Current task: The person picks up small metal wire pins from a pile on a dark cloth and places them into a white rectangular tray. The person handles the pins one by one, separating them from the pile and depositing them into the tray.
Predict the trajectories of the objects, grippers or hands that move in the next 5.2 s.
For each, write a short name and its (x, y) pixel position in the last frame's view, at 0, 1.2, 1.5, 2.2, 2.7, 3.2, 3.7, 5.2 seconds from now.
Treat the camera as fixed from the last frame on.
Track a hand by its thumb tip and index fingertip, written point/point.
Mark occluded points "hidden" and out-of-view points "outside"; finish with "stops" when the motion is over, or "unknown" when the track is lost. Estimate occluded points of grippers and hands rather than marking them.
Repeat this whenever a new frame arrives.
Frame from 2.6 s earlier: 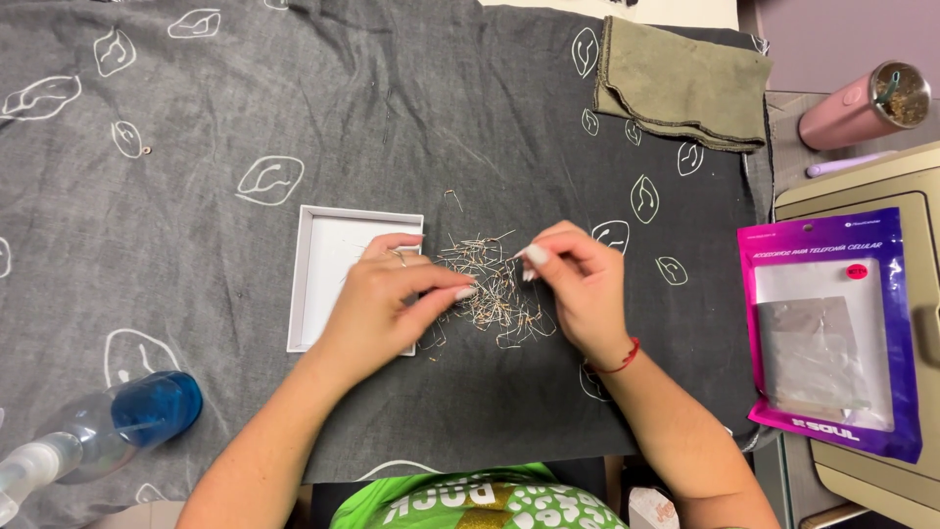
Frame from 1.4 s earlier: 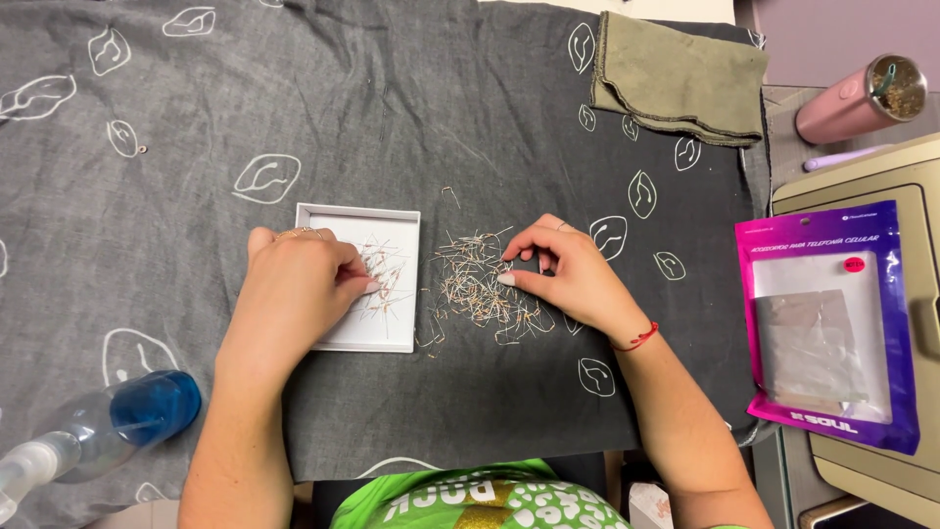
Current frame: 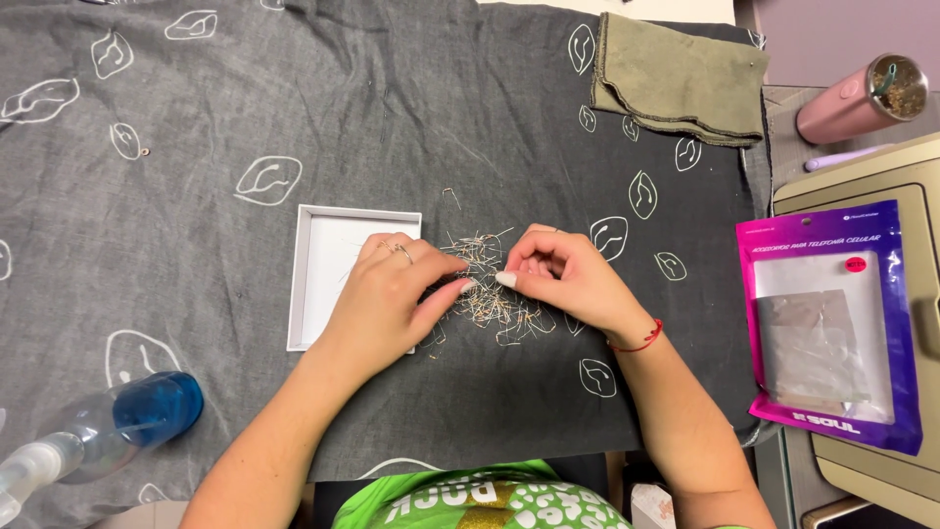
thin metal wire pin: hidden (487, 282) (487, 284) (485, 296) (482, 280) (483, 288) (481, 282) (449, 256)
left hand: (463, 281)/(465, 267) (471, 291)/(479, 284) (469, 287)/(476, 280) (472, 290)/(480, 289) (466, 282)/(475, 279) (468, 287)/(475, 282) (464, 282)/(472, 277) (422, 264)/(426, 261)
right hand: (506, 285)/(505, 276) (502, 281)/(492, 280) (498, 284)/(486, 283) (491, 303)/(485, 301) (503, 273)/(485, 294) (493, 296)/(482, 296) (497, 284)/(488, 299) (527, 244)/(522, 259)

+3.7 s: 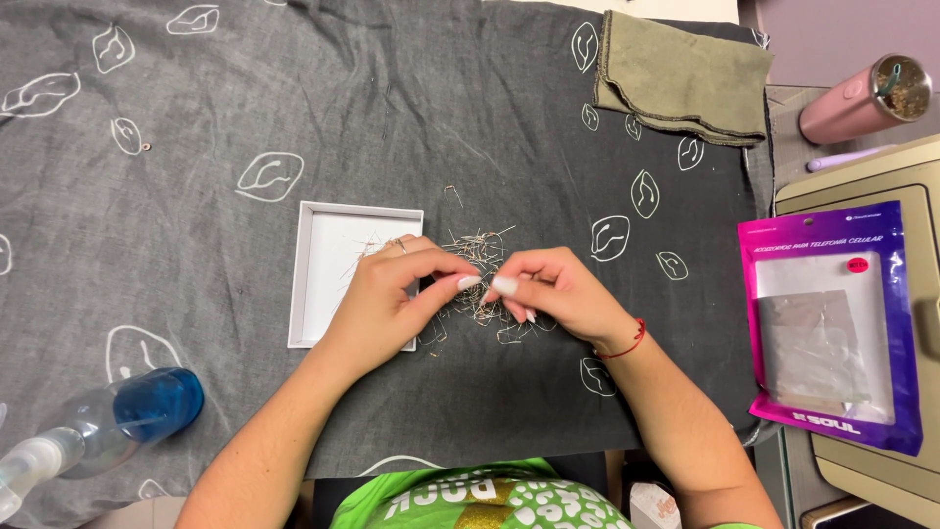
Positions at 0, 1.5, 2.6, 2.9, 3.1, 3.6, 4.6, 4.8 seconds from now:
thin metal wire pin: (483, 281) (451, 253) (386, 261) hidden hidden hidden hidden hidden
left hand: (467, 280)/(474, 275) (424, 262)/(429, 259) (369, 273)/(377, 249) (416, 257)/(420, 243) (442, 266)/(449, 256) (466, 280)/(470, 270) (485, 291)/(487, 283) (482, 287)/(484, 279)
right hand: (499, 283)/(490, 297) (529, 242)/(524, 258) (503, 282)/(506, 267) (507, 279)/(510, 272) (504, 278)/(507, 267) (508, 263)/(509, 256) (506, 275)/(503, 275) (500, 284)/(498, 285)

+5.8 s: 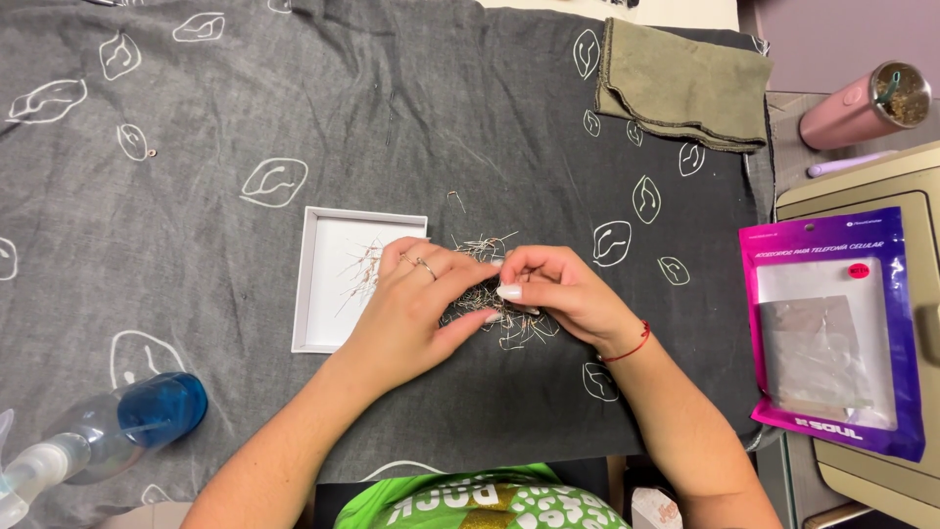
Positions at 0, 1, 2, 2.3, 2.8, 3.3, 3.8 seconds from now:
left hand: (490, 310)/(495, 270) (495, 314)/(502, 278) (493, 304)/(483, 303) (490, 305)/(486, 304) (484, 301)/(490, 290) (480, 298)/(489, 291) (476, 296)/(488, 288)
right hand: (507, 292)/(504, 290) (505, 297)/(499, 296) (508, 290)/(509, 283) (504, 290)/(498, 272) (500, 278)/(497, 272) stops

